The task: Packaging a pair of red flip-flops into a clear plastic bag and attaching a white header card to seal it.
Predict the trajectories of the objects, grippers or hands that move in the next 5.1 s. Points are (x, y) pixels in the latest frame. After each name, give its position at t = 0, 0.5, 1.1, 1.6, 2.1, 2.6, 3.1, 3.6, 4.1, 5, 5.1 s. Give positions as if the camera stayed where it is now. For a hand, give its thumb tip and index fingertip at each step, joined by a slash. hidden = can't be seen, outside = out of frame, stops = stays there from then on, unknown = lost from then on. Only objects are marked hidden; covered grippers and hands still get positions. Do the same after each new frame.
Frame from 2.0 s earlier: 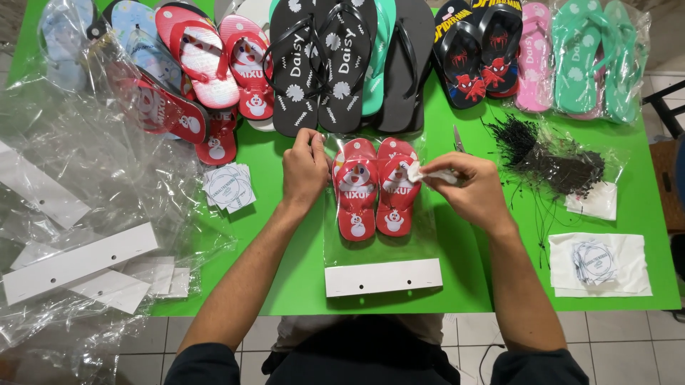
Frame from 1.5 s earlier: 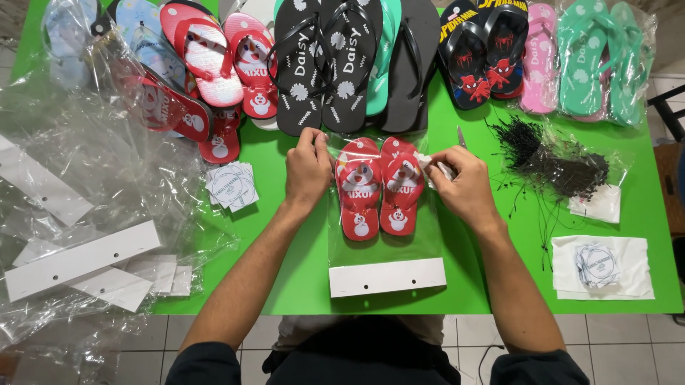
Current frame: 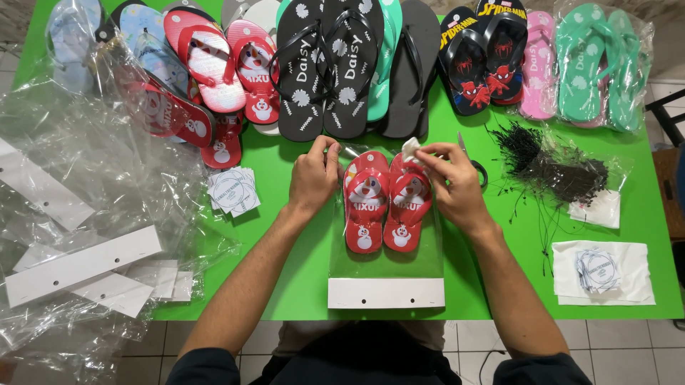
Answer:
crumpled white tissue: (412, 151) (424, 138) (437, 140) (436, 142) (426, 154) (425, 160) (419, 161) (445, 167) (455, 166) (440, 172) (430, 172)
right hand: (425, 164)/(416, 151) (437, 156)/(426, 143) (461, 156)/(439, 144) (450, 162)/(431, 149) (438, 170)/(424, 162) (433, 171)/(422, 165) (429, 172)/(417, 165) (458, 157)/(445, 159) (443, 174)/(448, 153) (430, 174)/(442, 158) (427, 174)/(435, 165)

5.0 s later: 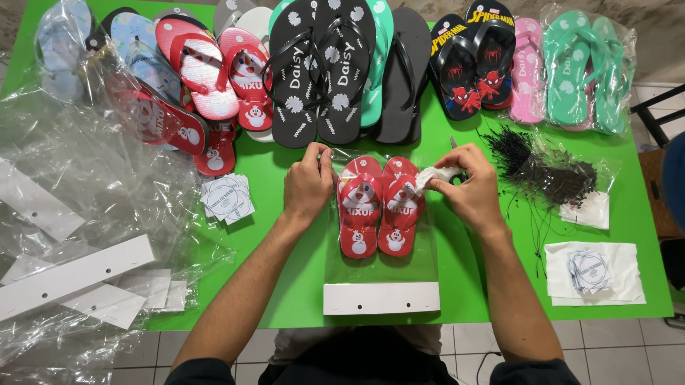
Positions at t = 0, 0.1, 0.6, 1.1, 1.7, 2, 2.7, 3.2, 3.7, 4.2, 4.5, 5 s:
red flip-flops in clear bag with white header card: (381, 229) (381, 230) (380, 229) (380, 229) (383, 229) (381, 231) (380, 230) (379, 232) (379, 231) (379, 232) (369, 237) (369, 238)
crumpled white tissue: (433, 176) (424, 177) (427, 170) (411, 176) (414, 174) (417, 173) (420, 165) (423, 172) (428, 167) (429, 160) (417, 178) (407, 181)
right hand: (424, 179)/(436, 163) (421, 179)/(429, 170) (424, 170)/(427, 170) (415, 190)/(413, 184) (411, 187)/(412, 178) (419, 177)/(417, 173) (423, 170)/(424, 173) (422, 168)/(426, 168) (428, 163)/(429, 158) (426, 163)/(433, 159) (420, 186)/(419, 177) (417, 186)/(410, 182)

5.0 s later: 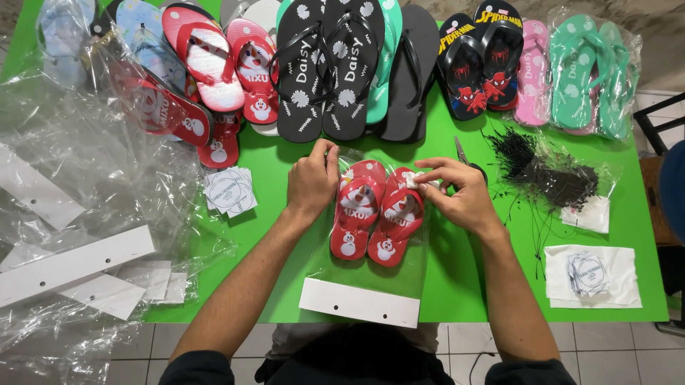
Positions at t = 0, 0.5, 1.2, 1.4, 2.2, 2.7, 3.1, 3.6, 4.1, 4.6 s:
red flip-flops in clear bag with white header card: (371, 235) (375, 234) (379, 236) (385, 244) (394, 255) (395, 256) (394, 253) (385, 242) stops
crumpled white tissue: (412, 180) (435, 163) (433, 162) (417, 169) (392, 178) (384, 156) (391, 160) (420, 182) (430, 183) (438, 184)
left hand: (338, 151)/(336, 153) (336, 150)/(336, 154) (347, 165)/(346, 153) (353, 171)/(360, 158) (356, 188)/(366, 153) (355, 188)/(361, 142) (357, 185)/(358, 161) (350, 174)/(350, 154) stops
right hand: (422, 185)/(416, 180) (437, 168)/(438, 159) (432, 166)/(431, 157) (418, 173)/(419, 163) (399, 181)/(395, 172) (388, 160)/(383, 154) (396, 164)/(388, 157) (422, 184)/(418, 175) (431, 187)/(426, 178) (441, 188)/(437, 178)

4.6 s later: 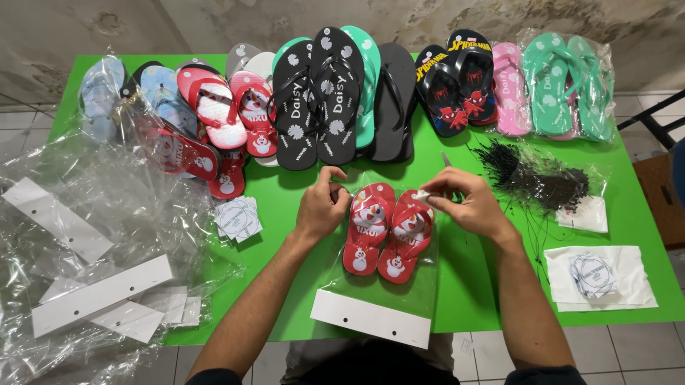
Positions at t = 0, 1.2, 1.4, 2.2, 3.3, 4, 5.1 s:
red flip-flops in clear bag with white header card: (382, 255) (384, 254) (384, 253) (383, 251) (397, 235) (403, 234) (429, 209)
crumpled white tissue: (423, 196) (429, 202) (437, 192) (426, 213) (445, 207) (459, 182) (525, 164)
left hand: (343, 194)/(343, 179) (342, 194)/(341, 181) (342, 194)/(342, 181) (340, 193)/(339, 182) (336, 192)/(336, 182) (421, 283)/(421, 253) (425, 240)/(430, 230)
right hand: (426, 199)/(421, 190) (429, 205)/(424, 190) (440, 197)/(437, 188) (428, 218)/(424, 209) (441, 204)/(447, 200) (459, 175)/(461, 172) (536, 157)/(542, 155)

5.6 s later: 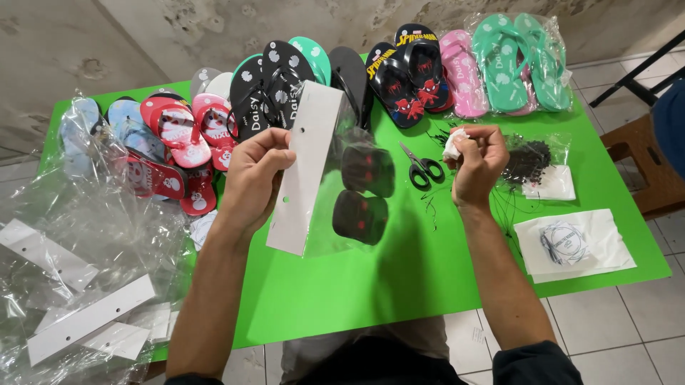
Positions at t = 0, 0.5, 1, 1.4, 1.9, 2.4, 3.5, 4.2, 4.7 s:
red flip-flops in clear bag with white header card: (337, 180) (295, 205) (322, 224) (330, 221) (330, 219) (331, 219) (361, 241) (359, 237) (345, 226)
crumpled white tissue: (455, 143) (428, 153) (400, 165) (368, 198) (378, 188) (374, 182) (328, 204) (382, 183) (381, 175)
left hand: (294, 154)/(298, 148) (224, 177)/(239, 173) (268, 198)/(284, 186) (270, 191)/(291, 181) (268, 191)/(289, 180) (270, 192)/(292, 180) (305, 205)/(329, 196) (298, 203)/(321, 192) (284, 194)/(305, 184)
right hand: (459, 137)/(466, 133) (431, 143)/(435, 144) (399, 159)/(400, 155) (367, 197)/(365, 187) (382, 187)/(375, 183) (379, 184)/(370, 182) (344, 208)/(329, 203) (393, 189)/(377, 180) (393, 183)/(377, 165)

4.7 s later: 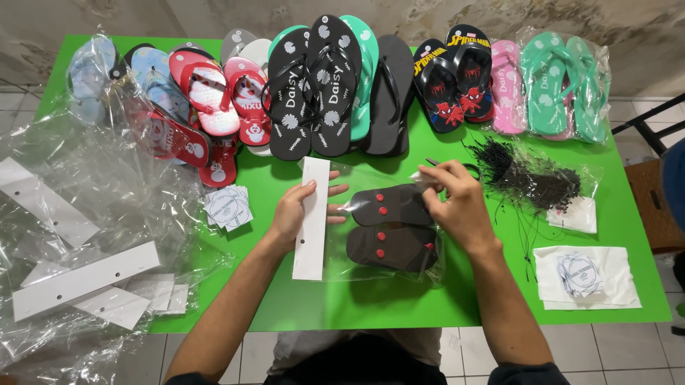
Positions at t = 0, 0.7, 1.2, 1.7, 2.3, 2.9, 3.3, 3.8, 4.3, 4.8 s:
red flip-flops in clear bag with white header card: (372, 225) (364, 220) (364, 211) (358, 206) (356, 205) (357, 206) (355, 202) stops
crumpled white tissue: (421, 179) (372, 220) (410, 191) (382, 222) (377, 201) (372, 197) (354, 227) (397, 190) (401, 202) (382, 223)
left hand: (315, 181)/(336, 174) (316, 182)/(328, 192) (301, 172)/(315, 181) (297, 171)/(311, 177) (297, 172)/(311, 177) (300, 174)/(315, 180) (296, 172)/(313, 178) (294, 172)/(310, 176) (293, 171)/(308, 177) (291, 170)/(304, 175)
right hand: (432, 189)/(419, 168) (384, 223)/(369, 221) (416, 199)/(407, 185) (389, 225)/(377, 212) (388, 209)/(374, 202) (382, 206)/(370, 197) (366, 231)/(353, 229) (404, 201)/(393, 187) (405, 210)/(398, 199) (390, 231)/(381, 224)

